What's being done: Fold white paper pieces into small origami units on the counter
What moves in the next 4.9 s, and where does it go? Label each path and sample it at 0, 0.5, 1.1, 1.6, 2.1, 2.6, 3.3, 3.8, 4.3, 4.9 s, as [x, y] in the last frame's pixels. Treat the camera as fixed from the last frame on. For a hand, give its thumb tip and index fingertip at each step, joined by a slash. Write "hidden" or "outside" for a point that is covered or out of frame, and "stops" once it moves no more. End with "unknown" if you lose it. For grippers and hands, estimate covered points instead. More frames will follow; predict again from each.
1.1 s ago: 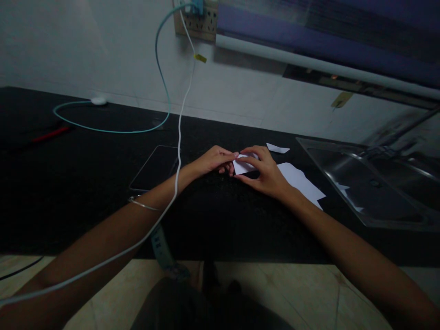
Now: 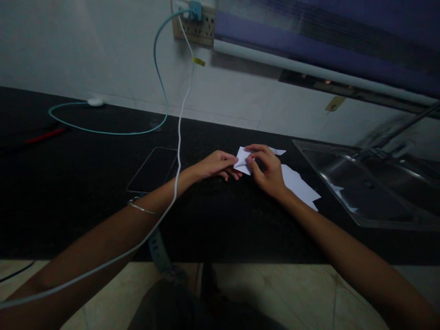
left hand: [242, 162]/[242, 170] [245, 165]/[241, 175] [244, 168]/[238, 178] [248, 169]/[241, 177] [247, 166]/[238, 176] [246, 166]/[237, 179] [245, 164]/[235, 179] [248, 165]/[237, 178] [248, 163]/[237, 177] [246, 159]/[236, 173]
right hand: [249, 161]/[247, 161] [251, 157]/[249, 159] [251, 157]/[252, 159] [251, 156]/[253, 159] [251, 155]/[254, 158] [252, 154]/[254, 158] [251, 155]/[254, 159] [251, 155]/[253, 159] [250, 155]/[255, 155] [250, 153]/[249, 157]

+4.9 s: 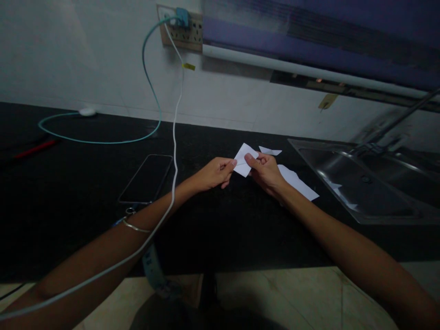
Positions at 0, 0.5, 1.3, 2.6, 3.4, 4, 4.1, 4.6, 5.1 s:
white paper being folded: [245, 159] [240, 160] [238, 169] [233, 174] [233, 178] [238, 171] [236, 171] [233, 166] [230, 163]
left hand: [240, 162]/[232, 177] [232, 149]/[229, 173] [234, 161]/[231, 173] [234, 156]/[230, 174] [230, 169]/[228, 177] [237, 166]/[230, 181] [236, 167]/[229, 181] [236, 165]/[229, 178] [239, 167]/[226, 166]
right hand: [244, 156]/[244, 160] [246, 162]/[240, 160] [242, 162]/[240, 159] [238, 180]/[227, 175] [234, 171]/[237, 181] [238, 166]/[238, 174] [237, 165]/[237, 174] [238, 167]/[233, 159] [233, 168]/[233, 158]

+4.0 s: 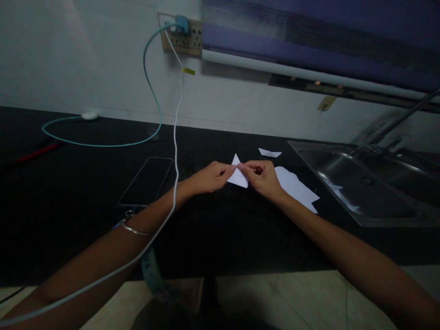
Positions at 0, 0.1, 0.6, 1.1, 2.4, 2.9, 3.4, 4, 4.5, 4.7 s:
white paper being folded: [237, 173] [236, 174] [233, 168] [230, 165] [230, 160] [232, 172] [234, 163] [236, 173] stops
left hand: [236, 168]/[229, 183] [235, 169]/[229, 184] [235, 167]/[229, 180] [238, 169]/[226, 168] [227, 161]/[223, 172] [238, 176]/[225, 186] [235, 165]/[228, 180] [234, 173]/[230, 167] [235, 175]/[236, 169] [235, 177]/[230, 173]
right hand: [237, 168]/[237, 176] [237, 168]/[237, 176] [237, 169]/[232, 161] [233, 171]/[232, 161] [231, 173]/[228, 154] [236, 171]/[238, 168] [243, 171]/[241, 168] [240, 174]/[240, 173] stops

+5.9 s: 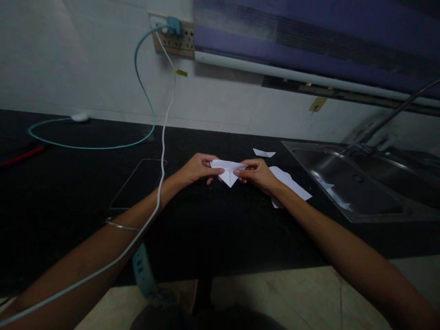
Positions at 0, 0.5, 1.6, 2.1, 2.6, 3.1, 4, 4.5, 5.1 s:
white paper being folded: [230, 171] [229, 175] [230, 172] [227, 176] [227, 174] [231, 176] [232, 165] [233, 161] [235, 159]
left hand: [225, 173]/[226, 170] [226, 172]/[227, 170] [220, 174]/[226, 169] [229, 177]/[223, 184] [228, 179]/[222, 184] [227, 179]/[220, 188] [229, 166]/[229, 165] [227, 164]/[228, 155] [232, 166]/[231, 163]
right hand: [235, 173]/[235, 172] [231, 175]/[232, 179] [238, 174]/[233, 172] [235, 179]/[229, 176] [235, 173]/[233, 162] [237, 172]/[235, 177] [243, 164]/[236, 161] [244, 162]/[239, 164] [243, 162]/[240, 162]

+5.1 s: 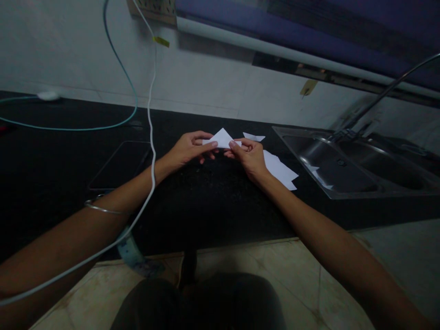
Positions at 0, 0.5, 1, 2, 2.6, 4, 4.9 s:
white paper being folded: [222, 139] [217, 142] [215, 140] [212, 144] [213, 147] [212, 157] [210, 163]
left hand: [219, 146]/[218, 143] [217, 139]/[215, 160] [211, 130]/[214, 152] [212, 147]/[206, 143] [213, 150]/[207, 145] [214, 161]/[211, 158] [219, 157]/[218, 161]
right hand: [231, 142]/[228, 143] [227, 145]/[225, 148] [226, 146]/[223, 145] [225, 151]/[217, 150] [222, 158]/[219, 156] stops

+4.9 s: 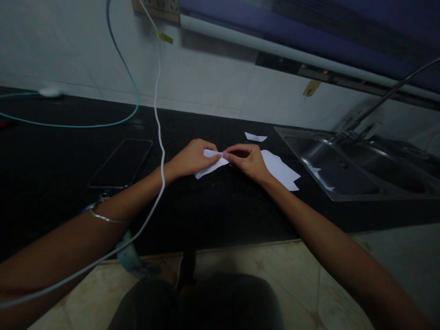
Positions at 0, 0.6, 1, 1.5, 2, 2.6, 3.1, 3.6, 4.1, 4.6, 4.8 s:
white paper being folded: [212, 162] [214, 164] [213, 163] [212, 162] [212, 163] [209, 166] [208, 163] [213, 168] [216, 151] [213, 143] [216, 146]
left hand: [221, 156]/[219, 160] [220, 161]/[219, 165] [220, 159]/[219, 162] [219, 157]/[218, 161] [219, 157]/[219, 160] [221, 156]/[218, 163] [223, 155]/[221, 163] [226, 157]/[222, 166] [222, 150]/[217, 159] [212, 141]/[213, 143] [214, 142]/[215, 144]
right hand: [224, 155]/[223, 154] [226, 158]/[225, 158] [226, 159]/[225, 157] [226, 155]/[224, 154] [224, 156]/[226, 152] [226, 157]/[225, 154] [226, 155]/[225, 152] [225, 155]/[226, 151] [232, 144]/[236, 138] [219, 162]/[222, 144] [223, 154]/[222, 148]

